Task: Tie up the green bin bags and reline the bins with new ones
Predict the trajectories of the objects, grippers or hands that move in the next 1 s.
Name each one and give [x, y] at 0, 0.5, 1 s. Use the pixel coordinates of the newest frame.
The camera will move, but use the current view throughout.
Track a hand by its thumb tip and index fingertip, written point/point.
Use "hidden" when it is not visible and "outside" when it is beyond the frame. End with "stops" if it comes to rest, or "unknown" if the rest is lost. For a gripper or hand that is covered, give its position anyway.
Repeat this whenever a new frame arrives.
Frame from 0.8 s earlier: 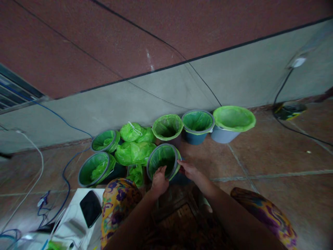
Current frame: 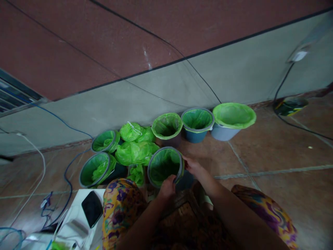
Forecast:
left hand: [174, 185]/[178, 182] [166, 191]/[169, 190] [174, 176]/[171, 168]

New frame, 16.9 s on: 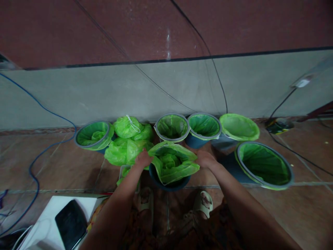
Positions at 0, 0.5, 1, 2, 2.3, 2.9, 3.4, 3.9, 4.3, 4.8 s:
filled green drawstring bag: [172, 164] [171, 165] [172, 169] [171, 172] [172, 174] [171, 171] [170, 165] [171, 166] [166, 167] [172, 167]
left hand: [152, 158]/[147, 152] [136, 157]/[138, 158] [144, 156]/[147, 150] [172, 153]/[171, 147] [172, 156]/[173, 154] [168, 153]/[169, 148] [159, 151]/[158, 147] [163, 155]/[162, 151] [163, 143]/[164, 142] [178, 152]/[182, 158]
right hand: [193, 160]/[193, 159] [198, 163]/[202, 162] unknown

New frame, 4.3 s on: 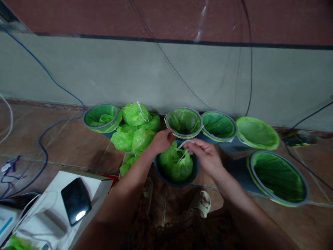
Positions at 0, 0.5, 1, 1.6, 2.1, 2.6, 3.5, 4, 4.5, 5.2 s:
filled green drawstring bag: [176, 162] [183, 164] [184, 165] [181, 165] [183, 165] [186, 166] [184, 163] [183, 164] [183, 165] [181, 166]
left hand: [175, 137]/[175, 135] [190, 150]/[194, 156] [190, 157]/[191, 157] [186, 146]/[186, 153] [181, 151]/[185, 152] [188, 146]/[186, 146] [188, 139]/[184, 144] [189, 148]/[186, 153] [186, 144]/[185, 150] [183, 140]/[185, 145]
right hand: [187, 145]/[183, 149] [208, 129]/[203, 131] [203, 141]/[201, 144] [193, 153]/[190, 157] [187, 150]/[181, 147] [187, 149]/[182, 147] [190, 140]/[192, 148] [194, 137]/[190, 141] [188, 151]/[184, 148] [185, 148]/[181, 142]

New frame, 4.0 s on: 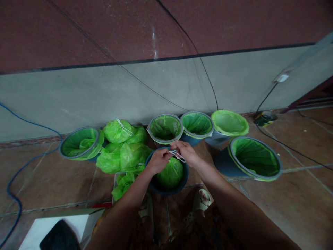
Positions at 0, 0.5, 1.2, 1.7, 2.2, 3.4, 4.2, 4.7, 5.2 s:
left hand: [172, 155]/[170, 160] [168, 152]/[169, 157] [165, 148]/[168, 153] [167, 149]/[169, 154] [164, 150]/[166, 156] [165, 158]/[167, 159] [163, 176]/[159, 156] [166, 166]/[168, 167] [171, 153]/[173, 154]
right hand: [173, 144]/[171, 148] [171, 158]/[166, 156] [168, 155]/[164, 150] [167, 156]/[166, 152] [170, 157]/[165, 159] [167, 160]/[166, 158] [173, 169]/[170, 153] [172, 167]/[168, 164] [171, 160]/[172, 160]

